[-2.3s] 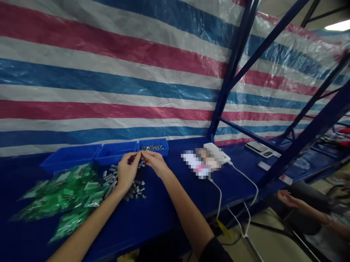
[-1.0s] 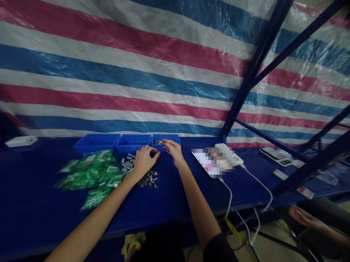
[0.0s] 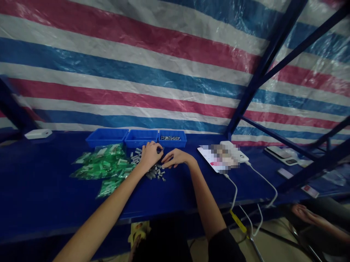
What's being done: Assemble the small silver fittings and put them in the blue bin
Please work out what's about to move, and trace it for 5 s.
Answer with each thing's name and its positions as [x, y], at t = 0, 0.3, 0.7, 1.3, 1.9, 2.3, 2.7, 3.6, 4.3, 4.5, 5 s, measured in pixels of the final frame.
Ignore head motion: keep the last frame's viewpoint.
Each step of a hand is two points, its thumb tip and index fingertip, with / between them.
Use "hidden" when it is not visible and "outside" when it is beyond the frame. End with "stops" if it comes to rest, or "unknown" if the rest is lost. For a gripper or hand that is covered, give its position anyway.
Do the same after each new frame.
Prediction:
small silver fitting: [162, 167] [161, 161] [168, 140] [164, 140] [169, 137] hidden hidden hidden hidden hidden hidden
small silver fitting: hidden hidden hidden hidden hidden hidden hidden [161, 166] [164, 154] [164, 153] [164, 145]
left hand: [162, 151]/[162, 150] [163, 143]/[162, 145] [168, 144]/[166, 147] [164, 142]/[164, 142] [162, 141]/[162, 143] [152, 138]/[154, 139] [152, 137]/[154, 138] [153, 138]/[155, 139] [156, 140]/[158, 140] [157, 140]/[158, 141] [160, 141]/[161, 142]
right hand: [162, 168]/[161, 164] [162, 161]/[163, 160] [168, 141]/[167, 142] [165, 144]/[164, 141] [171, 138]/[171, 133] [163, 174]/[157, 165] [165, 181]/[158, 172] [163, 169]/[159, 165] [167, 159]/[163, 155] [167, 157]/[163, 154] [166, 148]/[163, 145]

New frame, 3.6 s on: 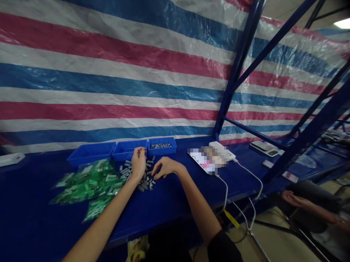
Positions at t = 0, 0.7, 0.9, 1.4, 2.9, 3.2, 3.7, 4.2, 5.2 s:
small silver fitting: [153, 177] [156, 163] [156, 163] [155, 154] [163, 146] hidden hidden hidden hidden
left hand: [143, 149]/[145, 149] [146, 150]/[148, 150] [146, 150]/[148, 151] [150, 150]/[151, 151] [165, 164]/[159, 164] [163, 168]/[160, 167] [157, 165]/[157, 165] [154, 156]/[154, 156] [152, 151]/[150, 151]
right hand: [155, 179]/[151, 176] [159, 168]/[155, 165] [159, 166]/[155, 164] [157, 157]/[154, 155] [162, 145]/[162, 147] [162, 145]/[163, 138] [161, 149]/[158, 147] [157, 152]/[154, 151] [152, 157]/[152, 152]

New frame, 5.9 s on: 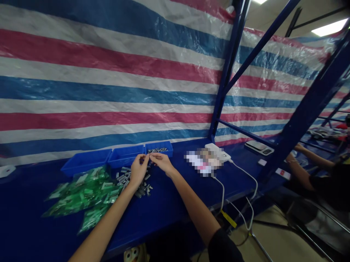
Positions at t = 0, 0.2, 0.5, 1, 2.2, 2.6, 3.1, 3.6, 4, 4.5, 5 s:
small silver fitting: [149, 155] [152, 156] [158, 152] hidden hidden hidden hidden hidden hidden hidden hidden
left hand: [148, 155]/[148, 157] [150, 160]/[148, 162] [153, 169]/[150, 167] [141, 168]/[140, 167] [149, 161]/[150, 161] [149, 161]/[148, 156] [149, 160]/[149, 157] [151, 157]/[151, 153] [150, 156]/[151, 153] [150, 155]/[151, 154] [147, 154]/[147, 157]
right hand: [149, 157]/[147, 155] [152, 157]/[151, 156] [158, 152]/[158, 151] [153, 161]/[151, 158] [149, 179]/[148, 178] [149, 177]/[151, 175] [149, 176]/[149, 173] [156, 153]/[155, 151] [155, 154]/[152, 151] [152, 155]/[149, 152] [153, 153]/[152, 155]

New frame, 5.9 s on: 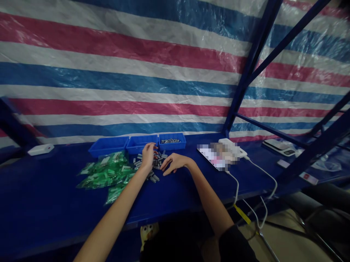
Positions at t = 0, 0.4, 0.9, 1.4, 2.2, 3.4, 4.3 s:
small silver fitting: hidden [163, 169] [162, 164] [163, 162] [167, 145] hidden hidden
left hand: [154, 145]/[155, 145] [158, 146]/[159, 146] [156, 146]/[157, 146] [158, 146]/[159, 147] [166, 145]/[167, 152] [155, 145]/[158, 148] [155, 145]/[158, 148]
right hand: [164, 176]/[160, 171] [164, 172]/[160, 168] [164, 167]/[163, 163] [164, 163]/[162, 162] [168, 145]/[168, 145] [171, 141]/[171, 137] [161, 164]/[159, 160]

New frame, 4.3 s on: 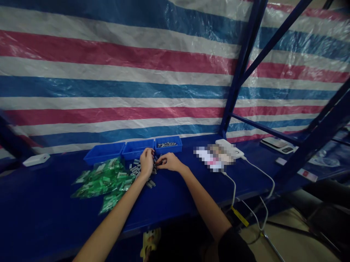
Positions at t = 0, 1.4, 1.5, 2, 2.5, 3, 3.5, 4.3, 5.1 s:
small silver fitting: [156, 164] [159, 149] [158, 151] [168, 149] hidden hidden hidden hidden hidden
small silver fitting: hidden hidden hidden hidden [161, 161] [161, 161] [165, 157] [167, 156] [160, 151]
left hand: [150, 150]/[154, 152] [158, 149]/[157, 157] [158, 149]/[156, 157] [152, 149]/[155, 154] [152, 150]/[155, 154] [155, 152]/[157, 155] [157, 152]/[159, 155] [163, 154]/[163, 157] [159, 151]/[158, 158]
right hand: [157, 169]/[155, 165] [159, 153]/[159, 152] [158, 154]/[158, 153] [167, 148]/[167, 147] [163, 164]/[162, 161] [163, 163]/[162, 160] [168, 161]/[162, 156] [169, 160]/[167, 156] [160, 156]/[160, 150]

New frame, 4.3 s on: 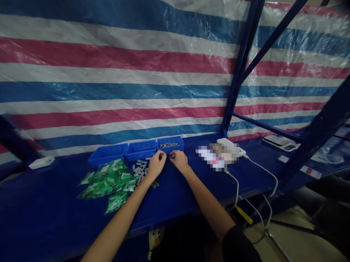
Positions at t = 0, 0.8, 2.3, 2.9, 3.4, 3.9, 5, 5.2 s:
small silver fitting: [170, 156] [163, 150] hidden hidden hidden hidden hidden hidden
small silver fitting: hidden hidden [157, 166] [160, 165] [161, 163] [165, 148] [163, 149] [169, 144]
left hand: [165, 154]/[166, 157] [162, 150]/[160, 158] [150, 150]/[153, 153] [155, 150]/[157, 154] [158, 150]/[160, 153] [155, 149]/[157, 154] [158, 148]/[159, 156] [152, 147]/[155, 153]
right hand: [171, 159]/[169, 155] [163, 156]/[162, 150] [158, 168]/[155, 167] [162, 168]/[158, 166] [164, 164]/[160, 163] [167, 149]/[163, 148] [163, 150]/[162, 150] [168, 145]/[168, 143]

